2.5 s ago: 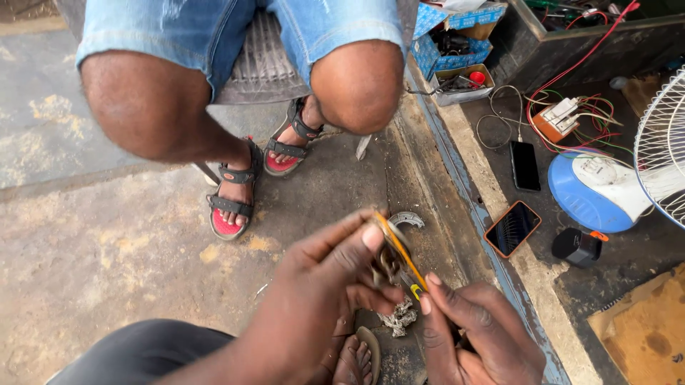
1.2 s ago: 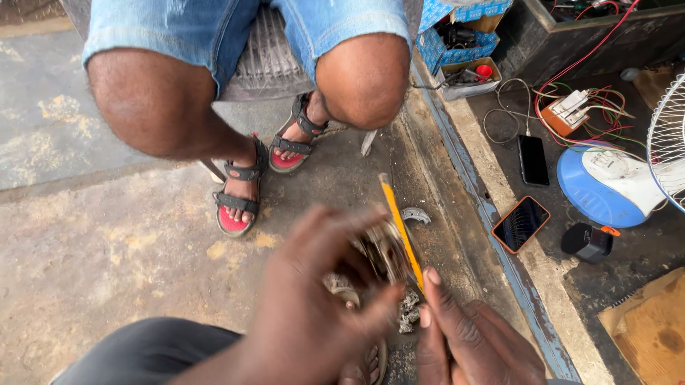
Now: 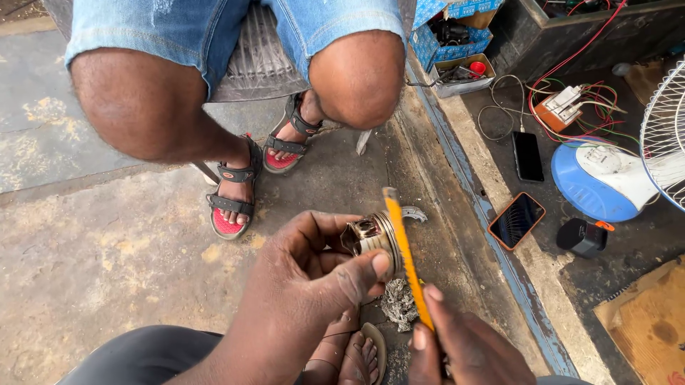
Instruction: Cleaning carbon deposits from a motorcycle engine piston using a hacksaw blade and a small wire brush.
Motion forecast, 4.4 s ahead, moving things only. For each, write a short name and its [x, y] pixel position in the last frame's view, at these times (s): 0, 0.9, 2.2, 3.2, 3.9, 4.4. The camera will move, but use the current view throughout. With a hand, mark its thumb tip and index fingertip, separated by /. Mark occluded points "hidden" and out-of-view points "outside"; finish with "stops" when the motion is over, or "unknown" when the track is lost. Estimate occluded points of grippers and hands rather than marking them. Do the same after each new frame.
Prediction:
metal engine piston: [372, 244] [336, 213] [374, 265] [404, 271] [399, 267] [382, 250]
orange hacksaw blade: [408, 260] [389, 259] [405, 255] [567, 241] [457, 295] [420, 294]
left hand: [379, 262]/[365, 232] [356, 243]/[327, 205] [394, 308]/[359, 241] [408, 321]/[391, 247] [415, 317]/[384, 244] [401, 295]/[365, 226]
right hand: [417, 329]/[443, 284] [413, 324]/[421, 281] [411, 335]/[431, 290] [508, 254]/[497, 236] [457, 318]/[471, 282] [424, 330]/[434, 292]

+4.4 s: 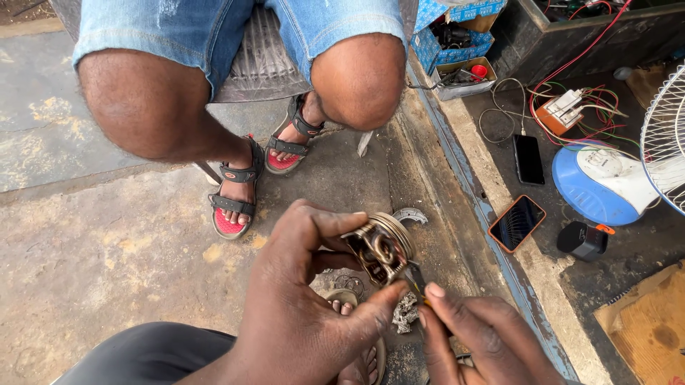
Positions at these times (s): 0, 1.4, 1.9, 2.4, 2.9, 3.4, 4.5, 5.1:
metal engine piston: [380, 247] [388, 252] [389, 250] [382, 252] [373, 236] [382, 242] [380, 233] [388, 241]
orange hacksaw blade: [418, 292] [412, 273] [413, 265] [409, 269] [401, 264] [409, 263] [408, 262] [417, 277]
left hand: [399, 292]/[362, 223] [396, 288]/[393, 233] [400, 282]/[402, 233] [392, 274]/[396, 236] [372, 246]/[378, 214] [376, 254]/[390, 222] [385, 265]/[379, 211] [386, 261]/[392, 237]
right hand: [422, 328]/[432, 290] [413, 286]/[420, 270] [413, 288]/[421, 267] [415, 284]/[422, 272] [406, 282]/[412, 270] [415, 282]/[421, 272] [414, 276]/[418, 268] [422, 275]/[427, 269]

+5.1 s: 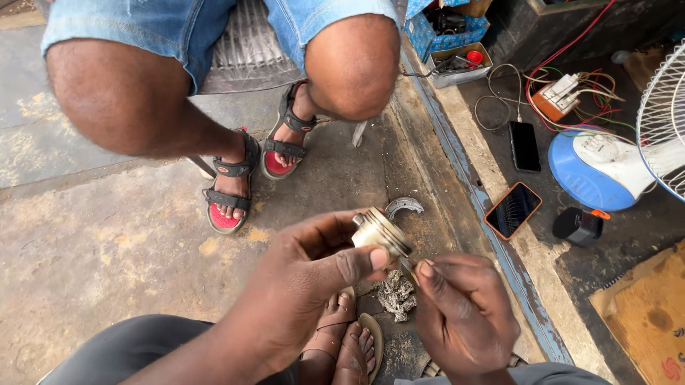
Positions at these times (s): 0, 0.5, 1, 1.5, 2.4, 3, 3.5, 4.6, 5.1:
metal engine piston: [381, 235] [375, 244] [382, 238] [381, 245] [375, 239] [377, 252] [370, 243] [381, 243] [375, 242]
orange hacksaw blade: [411, 272] [402, 261] [414, 266] [426, 271] [404, 262] [414, 271] [442, 238] [425, 267] [421, 270]
left hand: [378, 255]/[386, 231] [374, 248]/[392, 218] [355, 229]/[390, 209] [368, 249]/[398, 217] [392, 277]/[382, 191] [377, 265]/[391, 220] [347, 252]/[389, 206] [369, 247]/[400, 214] [381, 268]/[391, 211]
right hand: [416, 269]/[421, 264] [403, 272]/[406, 265] [418, 264]/[426, 265] [436, 274]/[444, 272] [412, 279]/[411, 261] [408, 282]/[413, 274] [442, 224]/[449, 206] [439, 284]/[447, 263] [428, 276]/[435, 273]

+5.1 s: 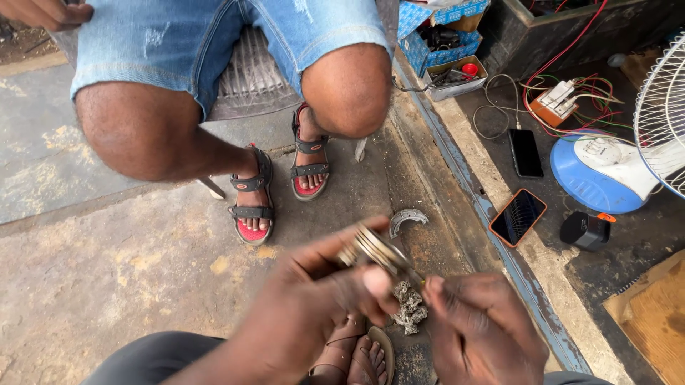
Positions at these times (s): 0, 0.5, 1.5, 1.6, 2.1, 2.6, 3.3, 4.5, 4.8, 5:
metal engine piston: [372, 255] [358, 243] [382, 267] [363, 247] [382, 257] [379, 257] [377, 259] [365, 239] [375, 252] [383, 251]
orange hacksaw blade: [417, 280] [417, 283] [416, 288] [410, 275] [409, 280] [417, 280] [406, 280] stops
left hand: [378, 280]/[387, 225] [358, 281]/[376, 227] [405, 305]/[382, 244] [386, 284]/[361, 226] [366, 263]/[374, 230] [380, 268]/[399, 239] [397, 300]/[379, 224] [375, 277]/[367, 205] [384, 289]/[384, 221] [356, 252]/[384, 216]
right hand: [425, 286]/[429, 283] [451, 266]/[454, 261] [417, 290]/[421, 276] [418, 279]/[425, 270] [414, 286]/[419, 273] [430, 284]/[431, 273] [415, 291]/[410, 277] [416, 293]/[418, 280] [401, 290]/[402, 277] [411, 283]/[414, 277]

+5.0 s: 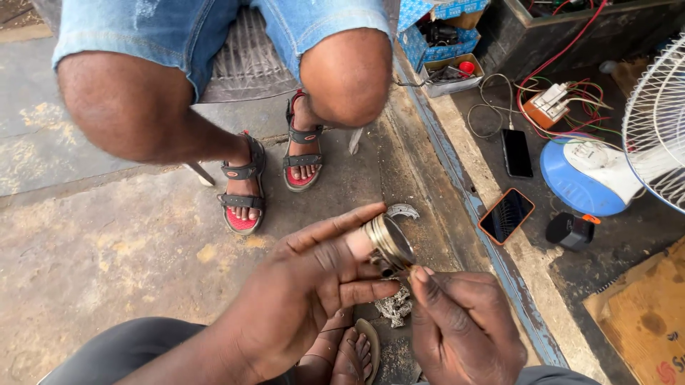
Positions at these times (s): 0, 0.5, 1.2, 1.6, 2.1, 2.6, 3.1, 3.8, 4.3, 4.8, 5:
metal engine piston: [386, 245] [378, 239] [381, 253] [386, 242] [383, 241] [377, 242] [360, 229] [352, 218] [360, 229] [368, 234] [360, 236]
orange hacksaw blade: [405, 275] [413, 269] [406, 274] [418, 266] [408, 267] [408, 268] [405, 265] [425, 252] [412, 270] [412, 273] [407, 268]
left hand: [360, 245]/[387, 209] [374, 261]/[383, 214] [390, 289]/[381, 225] [367, 258]/[367, 204] [369, 252]/[383, 209] [378, 270]/[381, 212] [368, 264]/[359, 206] [331, 231]/[347, 198] [346, 239]/[363, 201] [377, 276]/[366, 212] [377, 277]/[361, 214]
right hand: [412, 278]/[416, 272] [422, 277]/[423, 272] [411, 279]/[411, 272] [417, 279]/[424, 272] [416, 278]/[417, 270] [413, 282]/[416, 273] [414, 280]/[417, 269] [428, 264]/[435, 250] [421, 289]/[432, 275] [417, 294]/[420, 281] [415, 294]/[418, 283]

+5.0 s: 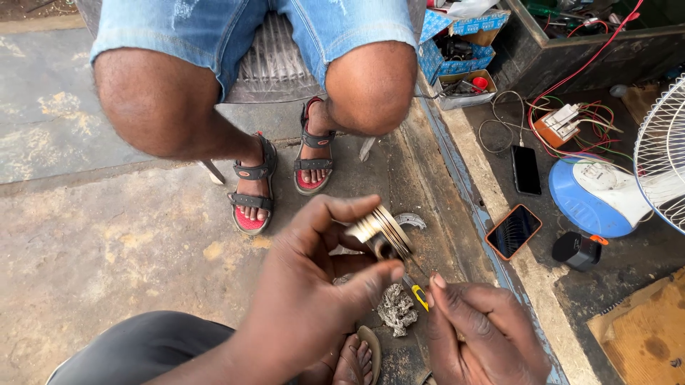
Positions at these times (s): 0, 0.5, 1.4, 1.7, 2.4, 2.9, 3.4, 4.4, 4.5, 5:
metal engine piston: [379, 234] [368, 231] [355, 268] [346, 327] [382, 317] [362, 324] [362, 309] [378, 317] stops
orange hacksaw blade: [421, 269] [418, 274] [515, 366] outside [572, 256] [526, 349] outside outside outside outside
left hand: [394, 275]/[380, 213] [382, 262]/[370, 202] [328, 254]/[365, 230] [320, 289]/[367, 305] [365, 302]/[391, 304] [376, 326]/[397, 302] [375, 319]/[393, 289] [404, 315]/[405, 289] [404, 314]/[402, 285] [405, 308]/[402, 284]
right hand: [427, 296]/[432, 284] [425, 298]/[428, 280] [471, 344]/[442, 296] outside [474, 313]/[487, 259] [447, 341]/[468, 328] [425, 370]/[434, 352] [420, 352]/[423, 347] [423, 360]/[425, 352] [420, 354]/[427, 350]

